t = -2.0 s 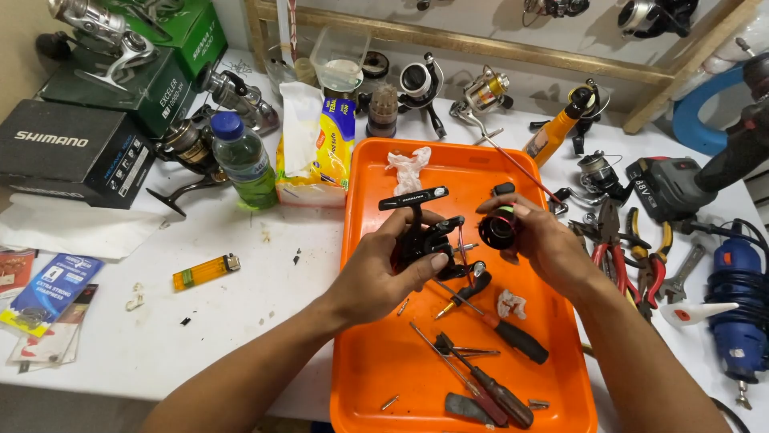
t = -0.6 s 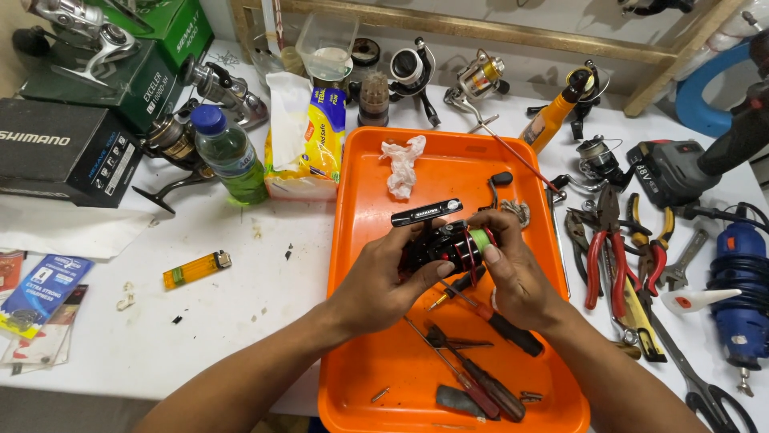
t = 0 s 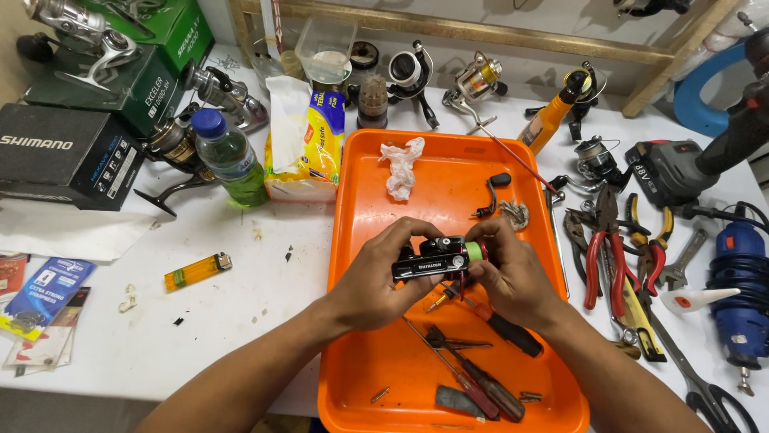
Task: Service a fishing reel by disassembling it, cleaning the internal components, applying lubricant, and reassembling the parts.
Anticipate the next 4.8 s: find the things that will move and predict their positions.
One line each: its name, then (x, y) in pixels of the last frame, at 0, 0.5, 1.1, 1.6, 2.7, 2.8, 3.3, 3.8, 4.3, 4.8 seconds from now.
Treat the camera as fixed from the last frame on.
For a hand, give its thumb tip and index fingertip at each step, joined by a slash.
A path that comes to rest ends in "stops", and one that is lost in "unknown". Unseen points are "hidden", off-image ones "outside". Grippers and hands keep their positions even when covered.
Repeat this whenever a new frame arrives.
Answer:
black and red spinning reel body: (433, 256) (425, 258) (430, 261) (427, 260) (415, 257) (416, 260) (411, 257) (414, 251) (429, 263) (419, 254)
reel spool with green line: (475, 254) (470, 266) (469, 262) (467, 262) (457, 264) (457, 264) (452, 261) (453, 261) (463, 266) (455, 266)
left hand: (440, 273)/(440, 236) (445, 272)/(444, 239) (450, 289)/(447, 237) (446, 290)/(446, 233) (441, 287)/(441, 238) (443, 292)/(441, 236) (443, 284)/(439, 234) (441, 281)/(441, 244) (448, 287)/(445, 239) (436, 269)/(438, 239)
right hand: (466, 266)/(464, 238) (483, 297)/(462, 228) (474, 274)/(463, 253) (469, 284)/(463, 242) (465, 285)/(464, 237) (466, 280)/(462, 242) (461, 272)/(455, 239) (459, 278)/(455, 237) (462, 261)/(452, 253) (458, 285)/(456, 238)

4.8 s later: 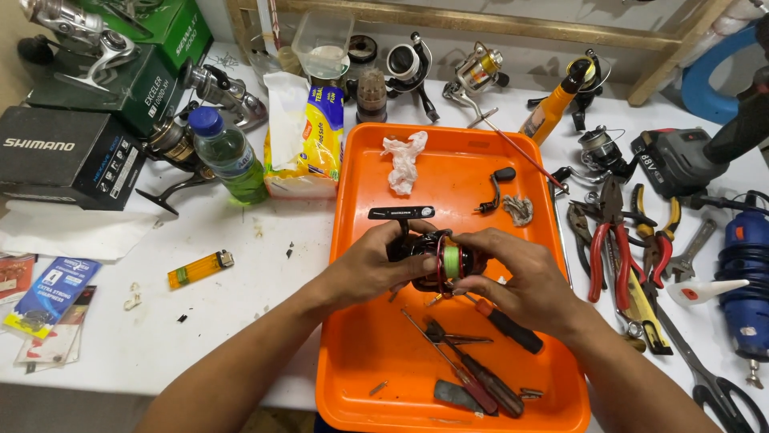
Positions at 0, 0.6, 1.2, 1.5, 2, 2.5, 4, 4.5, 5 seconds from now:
black and red spinning reel body: (418, 250) (418, 250) (426, 254) (422, 247) (407, 235) (419, 257) (423, 283) (417, 277) (412, 261)
reel spool with green line: (454, 261) (454, 259) (463, 254) (461, 253) (488, 222) (483, 241) (479, 233) stops
left hand: (435, 264)/(437, 235) (437, 257)/(441, 237) (449, 270)/(445, 229) (442, 253)/(444, 232) (418, 238)/(423, 213) (430, 276)/(439, 232) (430, 282)/(450, 258) (425, 272)/(444, 247) (423, 245)/(434, 224)
right hand: (457, 281)/(455, 233) (457, 278)/(452, 236) (459, 271)/(449, 240) (463, 272)/(458, 231) (492, 228)/(498, 195) (479, 244)/(479, 212) (447, 299)/(448, 289) (462, 283)/(458, 272) (472, 253)/(462, 247)

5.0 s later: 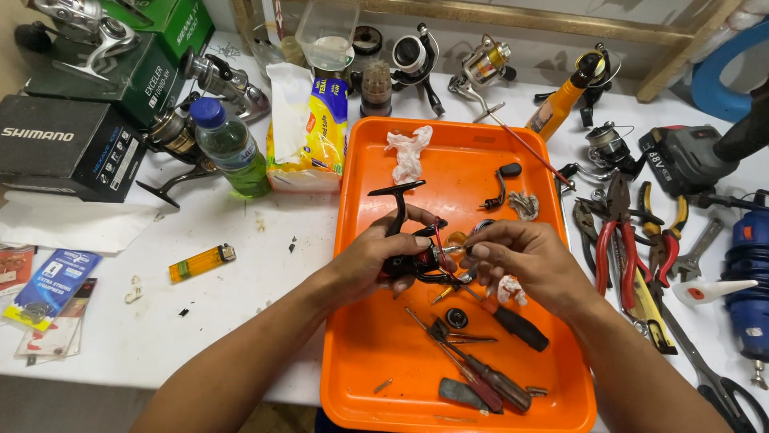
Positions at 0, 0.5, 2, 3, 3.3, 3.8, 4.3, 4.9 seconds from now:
black and red spinning reel body: (416, 257) (416, 257) (420, 263) (421, 266) (422, 266) (424, 273) (424, 272) (417, 263)
left hand: (427, 242)/(438, 220) (428, 242)/(438, 219) (430, 254)/(444, 228) (436, 257)/(448, 228) (436, 261)/(450, 229) (438, 269)/(457, 232) (437, 268)/(458, 230) (427, 256)/(450, 235)
right hand: (477, 251)/(467, 244) (481, 246)/(466, 233) (465, 261)/(456, 238) (459, 271)/(452, 249) (457, 272)/(452, 256) (452, 280)/(452, 265) (457, 278)/(455, 262) (479, 255)/(474, 237)

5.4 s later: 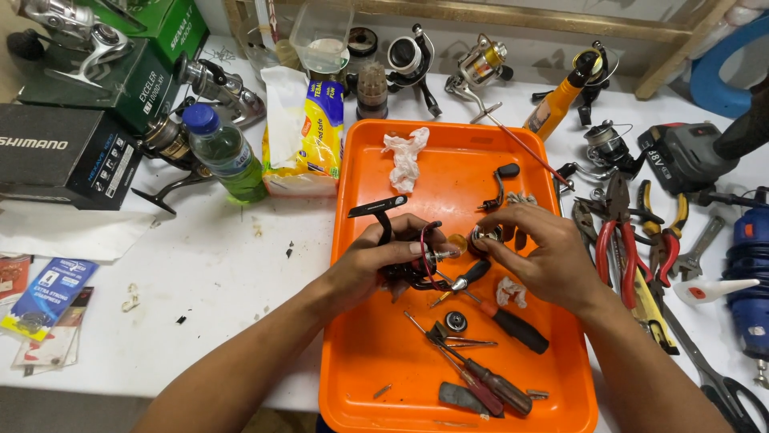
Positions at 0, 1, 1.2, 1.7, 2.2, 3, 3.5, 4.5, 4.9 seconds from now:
black and red spinning reel body: (411, 259) (417, 265) (424, 262) (430, 272) (429, 272) (417, 264) stops
left hand: (423, 250)/(442, 240) (432, 259)/(451, 245) (437, 277)/(451, 248) (445, 282)/(459, 250) (445, 280)/(460, 248) (433, 267)/(450, 240) (439, 274)/(459, 243) (427, 266)/(448, 245) (432, 272)/(452, 244)
right hand: (486, 241)/(479, 224) (490, 243)/(486, 227) (471, 275)/(463, 247) (459, 279)/(454, 262) (458, 281)/(457, 266) (479, 255)/(478, 240) (470, 257)/(473, 244) (499, 241)/(497, 225) (503, 245)/(499, 239)

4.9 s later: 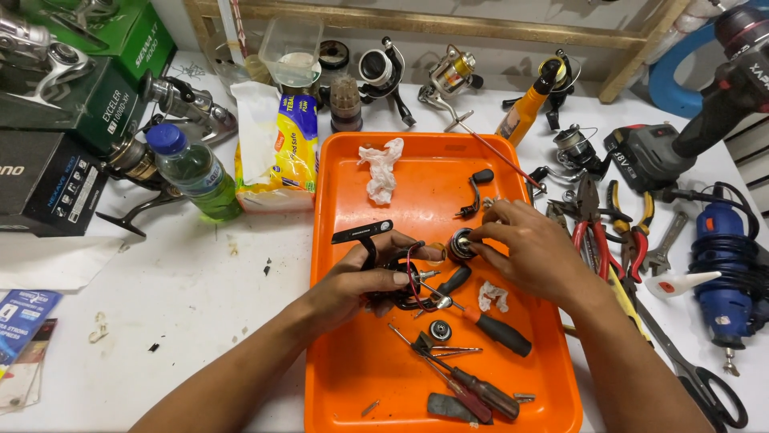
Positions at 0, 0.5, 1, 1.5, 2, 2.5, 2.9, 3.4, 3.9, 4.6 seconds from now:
black and red spinning reel body: (394, 274) (395, 274) (395, 273) (393, 275) (395, 276) (395, 276) (396, 277) (397, 281) (403, 288) (398, 288)
left hand: (407, 280)/(427, 251) (408, 280)/(427, 253) (407, 280)/(428, 257) (407, 281)/(427, 258) (408, 281)/(427, 256) (409, 283)/(430, 255) (411, 285)/(430, 255) (412, 286)/(433, 258) (415, 297)/(435, 266) (410, 296)/(431, 267)
right hand: (478, 249)/(474, 243) (471, 246)/(469, 244) (468, 247)/(472, 242) (468, 240)/(471, 237) (476, 242)/(473, 236) (478, 246)/(476, 240) (475, 246)/(476, 241) (462, 275)/(460, 274) (442, 282)/(442, 284) (441, 291)/(434, 276)

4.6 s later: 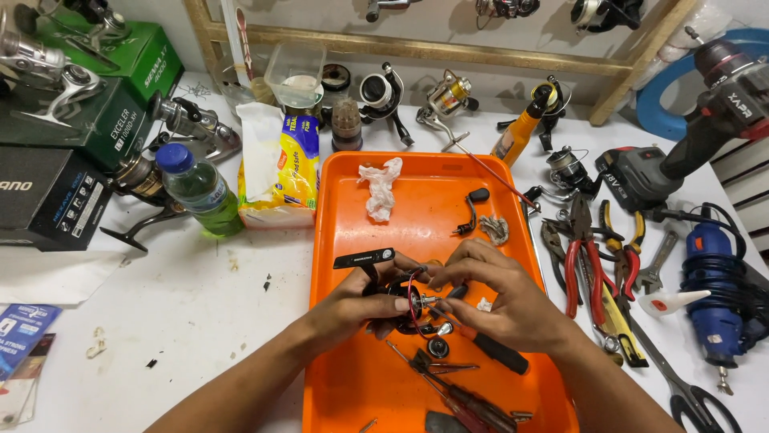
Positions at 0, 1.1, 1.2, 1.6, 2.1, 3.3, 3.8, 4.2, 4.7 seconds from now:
black and red spinning reel body: (396, 298) (405, 308) (403, 308) (403, 307) (407, 309) (400, 306) (383, 275) (370, 280) (373, 282)
small black screwdriver with yellow tip: (455, 295) (455, 295) (455, 295) (455, 295) (455, 295) (455, 295) (455, 295) (455, 295) (440, 312)
left hand: (408, 306)/(428, 279) (427, 332)/(432, 270) (418, 324)/(425, 269) (415, 315)/(423, 263) (426, 335)/(430, 265) (409, 310)/(423, 254) (383, 272)/(400, 249) (372, 256)/(394, 247) (373, 261)/(396, 241)
right hand: (438, 302)/(431, 287) (431, 314)/(436, 297) (431, 317)/(435, 299) (434, 318)/(434, 303) (432, 318)/(435, 297) (432, 317)/(428, 309) (467, 271)/(466, 256) (450, 275)/(453, 267) (449, 288)/(457, 282)

